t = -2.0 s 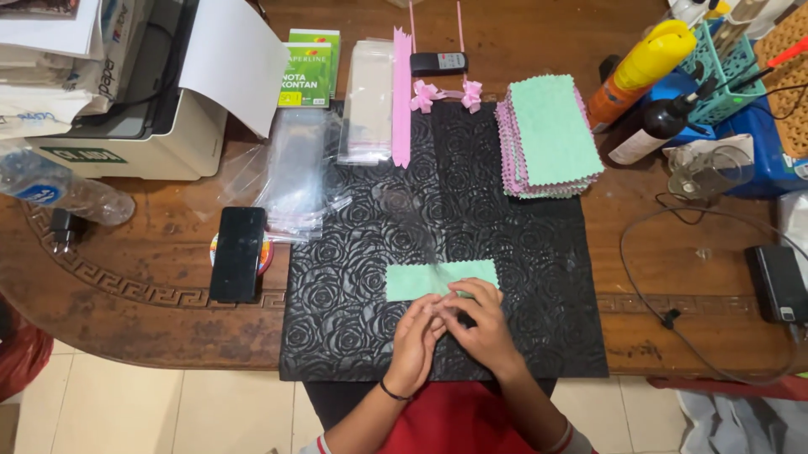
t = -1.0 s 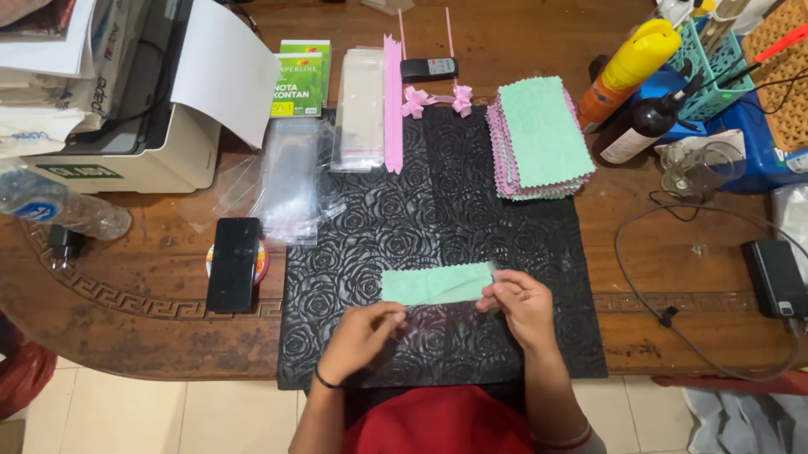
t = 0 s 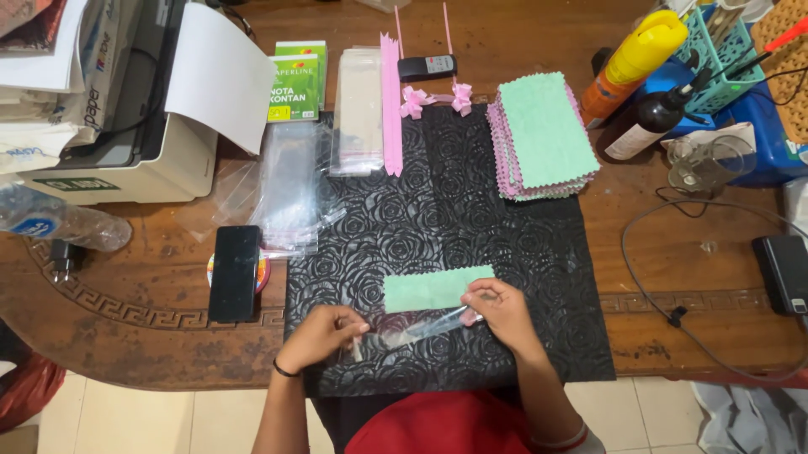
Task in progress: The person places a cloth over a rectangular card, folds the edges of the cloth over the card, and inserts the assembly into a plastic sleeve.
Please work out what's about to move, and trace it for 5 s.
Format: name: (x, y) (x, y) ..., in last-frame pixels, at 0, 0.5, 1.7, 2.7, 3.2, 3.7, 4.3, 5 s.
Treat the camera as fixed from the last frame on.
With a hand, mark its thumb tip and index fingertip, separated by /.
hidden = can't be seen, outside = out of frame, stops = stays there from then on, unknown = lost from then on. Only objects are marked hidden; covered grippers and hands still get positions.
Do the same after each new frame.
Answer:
clear plastic sleeve: (414, 332) (390, 330) (403, 334) (408, 337) (404, 336) (399, 330) (357, 338) (347, 343)
left hand: (366, 332)/(367, 329) (401, 322)/(388, 286) (411, 324)/(409, 311) (414, 331)/(408, 315) (413, 335)/(407, 315) (378, 340)/(384, 317) (423, 364)/(405, 290) (408, 338)/(402, 303)
right hand: (465, 299)/(469, 285) (446, 310)/(443, 302) (455, 306)/(463, 281) (459, 308)/(465, 293) (442, 323)/(443, 324) (442, 321)/(443, 324) (420, 330)/(419, 329) (424, 332)/(418, 317)

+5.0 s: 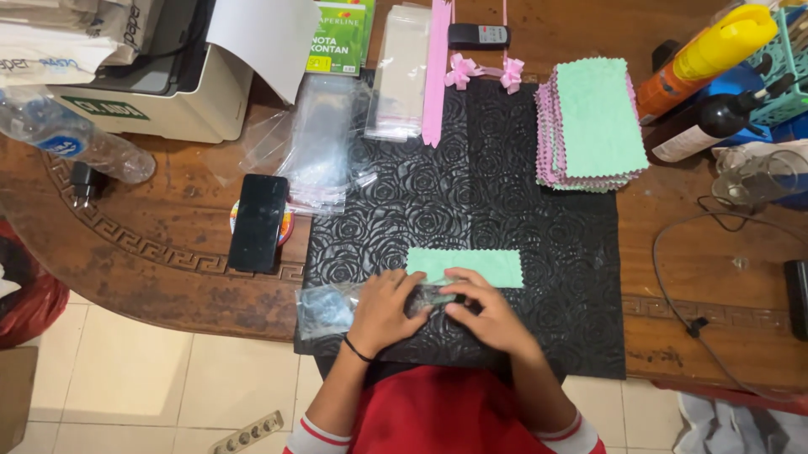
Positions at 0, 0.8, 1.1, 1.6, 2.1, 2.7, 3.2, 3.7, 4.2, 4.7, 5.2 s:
mint green cloth: (465, 265) (454, 273) (475, 285) (507, 295) (495, 313) (491, 311) (485, 315) (483, 312) (479, 309) (475, 305) (466, 295)
clear plastic sleeve: (366, 306) (333, 307) (344, 300) (365, 292) (369, 294) (370, 293) (369, 294) (368, 290) stops
left hand: (427, 311)/(426, 275) (403, 307)/(394, 272) (407, 307)/(404, 270) (426, 313)/(427, 275) (432, 316)/(428, 283) (433, 319)/(429, 283) (435, 318)/(430, 282) (435, 318)/(427, 280) (435, 317)/(428, 277) (439, 313)/(428, 274) (433, 306)/(428, 283)
right hand: (447, 306)/(441, 291) (442, 270)/(446, 259) (462, 278)/(465, 247) (497, 274)/(489, 263) (482, 295)/(474, 284) (474, 296)/(465, 286) (464, 290)/(456, 291) (458, 287)/(455, 291) (452, 281)/(448, 284) (446, 281)/(440, 282) (475, 312)/(474, 270)

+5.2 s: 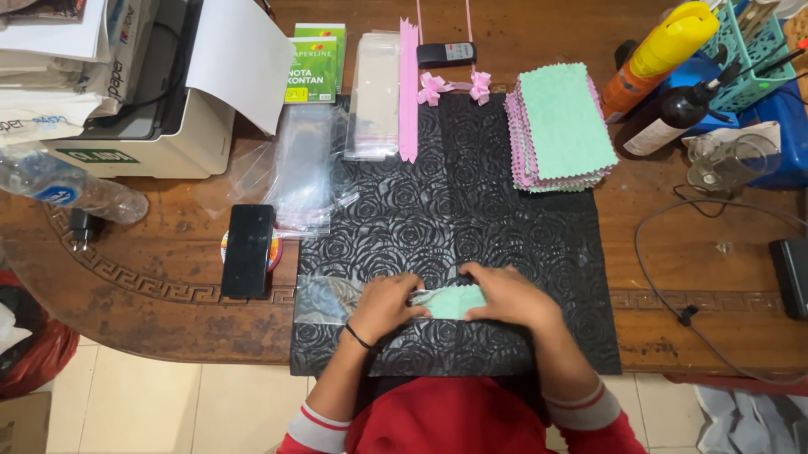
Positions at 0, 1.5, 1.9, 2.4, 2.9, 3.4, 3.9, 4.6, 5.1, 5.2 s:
mint green cloth: (457, 301) (508, 264) (498, 273) (495, 276) (496, 270) (488, 272) (473, 271) (473, 287) (472, 292) (472, 293)
clear plastic sleeve: (361, 300) (444, 286) (460, 284) (477, 282) (480, 276) (472, 277) (462, 277) (459, 291) stops
left hand: (426, 314)/(419, 292) (474, 288)/(463, 267) (479, 286)/(466, 262) (492, 283)/(478, 259) (491, 285)/(475, 262) (488, 284)/(475, 264) (480, 279)/(455, 262) (493, 293)/(484, 267) (491, 296)/(488, 270) (489, 295)/(489, 271)
right hand: (467, 317)/(463, 276) (562, 244)/(541, 230) (535, 252)/(513, 247) (533, 267)/(500, 249) (525, 278)/(488, 227) (523, 267)/(486, 230) (507, 294)/(500, 273) (494, 285)/(493, 265) (506, 289)/(504, 268) (505, 293)/(502, 276)

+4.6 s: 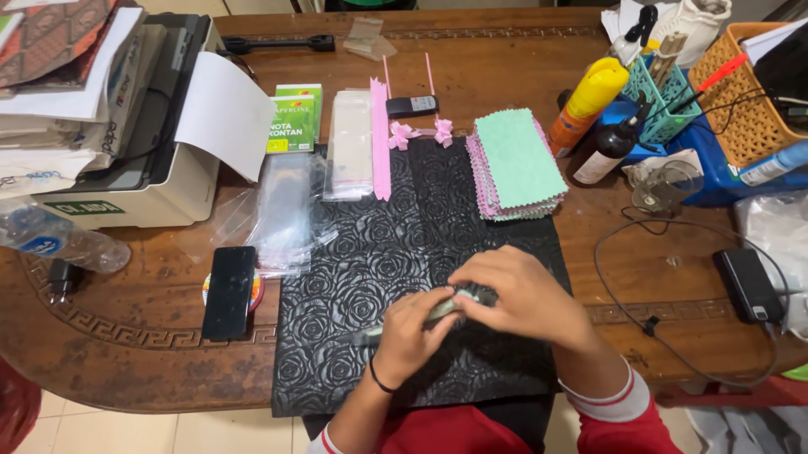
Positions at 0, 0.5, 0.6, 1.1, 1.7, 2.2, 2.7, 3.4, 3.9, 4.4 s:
mint green cloth: (439, 309) (439, 314) (440, 316) (443, 316) (437, 310) (440, 314) (440, 310) (457, 321) (444, 314) (433, 251)
clear plastic sleeve: (427, 314) (427, 319) (428, 321) (433, 321) (424, 316) (436, 316) (440, 313) (465, 325) (453, 315) (439, 257)
left hand: (459, 315)/(449, 291) (458, 318)/(453, 293) (457, 318)/(455, 295) (457, 326)/(446, 296) (446, 316)/(440, 293) (438, 320)/(426, 295) (453, 323)/(433, 292) (459, 325)/(458, 309) (446, 309)/(444, 276) (395, 325)/(378, 300)
right hand: (456, 304)/(454, 286) (469, 308)/(466, 290) (467, 311)/(464, 297) (468, 293)/(470, 298) (463, 291)/(448, 270) (459, 325)/(450, 288) (460, 309)/(440, 278) (484, 320)/(475, 305) (502, 302)/(496, 286) (463, 316)/(461, 293)

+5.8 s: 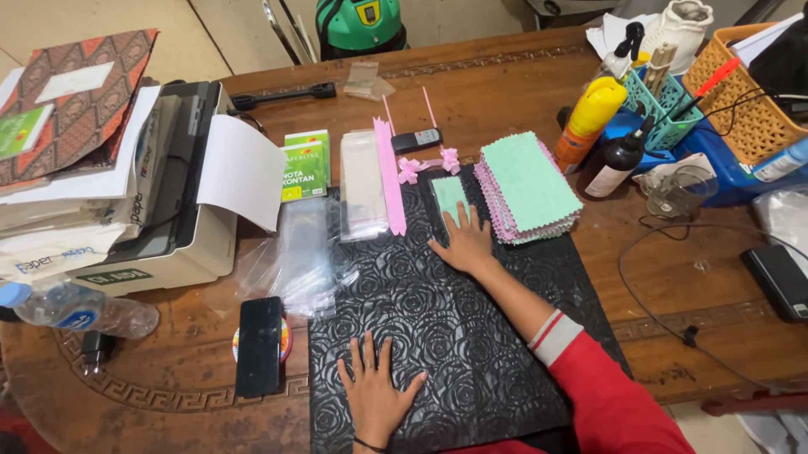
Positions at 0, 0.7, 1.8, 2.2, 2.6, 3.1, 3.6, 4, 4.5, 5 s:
clear plastic sleeve: (454, 212) (458, 212) (465, 230) stops
mint green cloth: (529, 180) (529, 180) (534, 177) (540, 200) (512, 401) (471, 410) (457, 356) (459, 355) (457, 354) (457, 347)
left hand: (425, 372)/(388, 339) (426, 372)/(388, 339) (466, 379)/(448, 352) (484, 382)/(463, 352) (513, 424)/(450, 349) (436, 416)/(418, 382) (428, 400)/(419, 378) (425, 402)/(421, 387) (425, 394)/(419, 395) (426, 384)/(415, 383)
right hand: (430, 241)/(446, 211) (435, 240)/(449, 211) (527, 226)/(526, 225) (577, 229)/(571, 233) (536, 400)/(535, 402) (536, 365)/(526, 362) (512, 383)/(508, 365) (503, 397)/(497, 377) (505, 390)/(505, 380) (508, 354)/(502, 346)

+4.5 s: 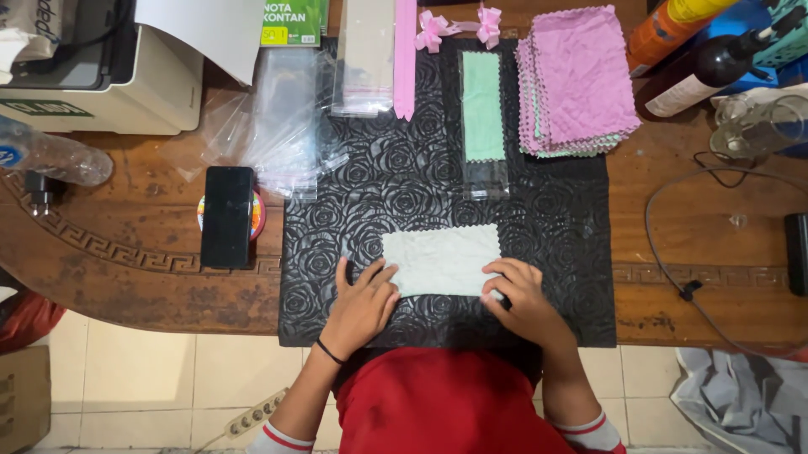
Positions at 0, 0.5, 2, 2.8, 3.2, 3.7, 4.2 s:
mint green cloth: (441, 261) (442, 254) (441, 243) stops
clear plastic sleeve: hidden hidden hidden hidden hidden (298, 142) (338, 188)
left hand: (398, 294)/(393, 292) (401, 285)/(390, 281) (392, 252)/(388, 238) (426, 270)/(402, 232) (345, 205)/(339, 212) (288, 128)/(280, 123) (310, 167)/(315, 174)
right hand: (481, 303)/(484, 293) (494, 268)/(490, 260) (490, 250)/(497, 234) (453, 280)/(448, 251) stops

